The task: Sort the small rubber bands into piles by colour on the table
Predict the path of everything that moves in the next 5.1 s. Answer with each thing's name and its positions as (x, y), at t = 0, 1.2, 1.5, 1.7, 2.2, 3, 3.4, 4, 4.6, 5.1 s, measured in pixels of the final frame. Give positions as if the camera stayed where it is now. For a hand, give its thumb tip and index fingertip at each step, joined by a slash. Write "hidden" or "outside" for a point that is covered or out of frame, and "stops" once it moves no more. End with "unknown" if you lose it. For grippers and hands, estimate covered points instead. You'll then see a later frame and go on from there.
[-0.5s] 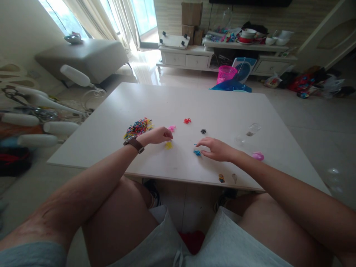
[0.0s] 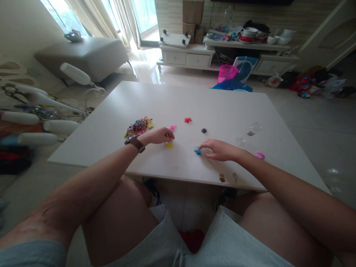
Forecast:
small black rubber band: hidden hidden hidden hidden hidden (155, 133) (179, 139) (192, 140) (191, 141) (189, 141)
left hand: (172, 141)/(173, 141) (156, 130)/(156, 129) (141, 134)/(139, 132) (143, 140)/(143, 138) (142, 135)/(141, 135) (156, 135)/(155, 132) (179, 141)/(178, 138) (191, 143)/(191, 140) (191, 145)/(191, 141) (189, 140)/(187, 137)
right hand: (205, 155)/(198, 153) (200, 154)/(195, 153) (200, 152)/(197, 150) (201, 151)/(197, 151) (202, 151)/(199, 151) (200, 152)/(197, 152) (197, 154)/(186, 144) (198, 154)/(188, 145) (198, 153)/(187, 147) (198, 151)/(189, 146)

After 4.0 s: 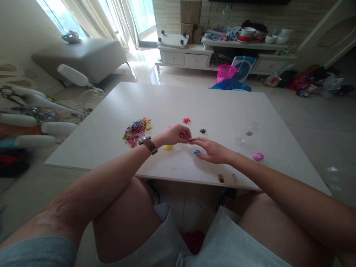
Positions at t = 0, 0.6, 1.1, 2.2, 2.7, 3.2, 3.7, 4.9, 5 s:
small black rubber band: (191, 140) (190, 141) (188, 142) (203, 132) hidden hidden hidden hidden hidden
left hand: (190, 144)/(190, 141) (189, 145)/(190, 142) (188, 140)/(186, 138) (167, 122)/(165, 124) (152, 119)/(150, 120) (150, 134)/(148, 132) (161, 136)/(159, 136) (143, 135)/(142, 133) (144, 136)/(143, 134)
right hand: (197, 155)/(187, 146) (197, 153)/(186, 148) (197, 151)/(188, 147) (207, 140)/(202, 134) (208, 139)/(203, 131) (208, 137)/(204, 133) (208, 137)/(205, 136) (206, 140)/(204, 140) (206, 140)/(204, 140)

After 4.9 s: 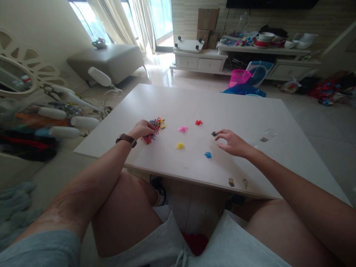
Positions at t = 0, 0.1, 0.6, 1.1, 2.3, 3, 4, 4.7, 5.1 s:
right hand: (217, 143)/(215, 143) (217, 143)/(215, 143) (218, 144)/(216, 144) (217, 145)/(215, 145) (203, 137)/(198, 131) (204, 126)/(201, 123) (221, 147)/(216, 145) stops

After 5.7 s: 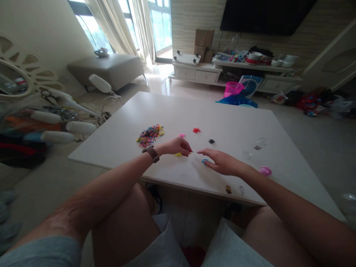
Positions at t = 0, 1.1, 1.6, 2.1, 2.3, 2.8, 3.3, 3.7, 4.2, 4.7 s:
small black rubber band: (192, 152) (212, 140) (211, 141) hidden hidden hidden hidden hidden hidden hidden
small red rubber band: hidden (194, 152) (193, 151) (199, 151) (199, 151) (198, 129) (198, 130) hidden hidden hidden
left hand: (189, 155)/(189, 153) (193, 153)/(194, 152) (191, 152)/(193, 152) (198, 154)/(199, 150) (199, 155)/(200, 151) (181, 142)/(181, 139) (176, 145)/(178, 144) (174, 152)/(178, 149) (172, 150)/(177, 149) (162, 135)/(163, 133)
right hand: (205, 162)/(196, 154) (218, 145)/(213, 139) (218, 148)/(212, 141) (204, 158)/(197, 153) (205, 156)/(198, 155) (201, 136)/(198, 129) (202, 136)/(199, 131) (215, 149)/(211, 144) (220, 151)/(216, 149) (221, 151)/(218, 149)

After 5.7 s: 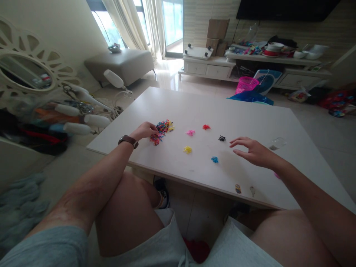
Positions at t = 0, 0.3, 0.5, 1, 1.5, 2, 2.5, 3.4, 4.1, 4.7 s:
left hand: (160, 135)/(157, 134) (161, 134)/(158, 132) (161, 136)/(159, 133) (158, 136)/(159, 135) (160, 136)/(161, 134) (160, 135)/(161, 133) (163, 132)/(162, 129) (163, 132)/(162, 129) (163, 131)/(161, 129) (167, 132)/(165, 129)

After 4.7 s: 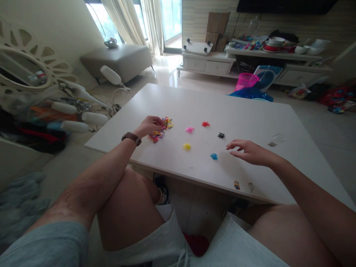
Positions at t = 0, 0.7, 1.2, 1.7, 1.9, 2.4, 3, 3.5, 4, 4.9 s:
small red rubber band: hidden (203, 141) (211, 144) (208, 144) (210, 143) (211, 143) (216, 137) (208, 124) hidden hidden
left hand: (166, 129)/(163, 126) (203, 144)/(204, 141) (209, 148)/(212, 143) (200, 134)/(201, 129) (190, 128)/(190, 124) (192, 133)/(196, 126) (181, 121)/(184, 118) (163, 116)/(165, 114) (165, 128)/(166, 127) (170, 122)/(165, 124)
right hand: (229, 152)/(226, 152) (215, 157)/(208, 146) (214, 156)/(206, 150) (216, 153)/(209, 149) (218, 152)/(211, 147) (219, 151)/(213, 147) (221, 146)/(216, 140) (211, 129)/(209, 125) (220, 132)/(217, 129) (233, 143)/(229, 143)

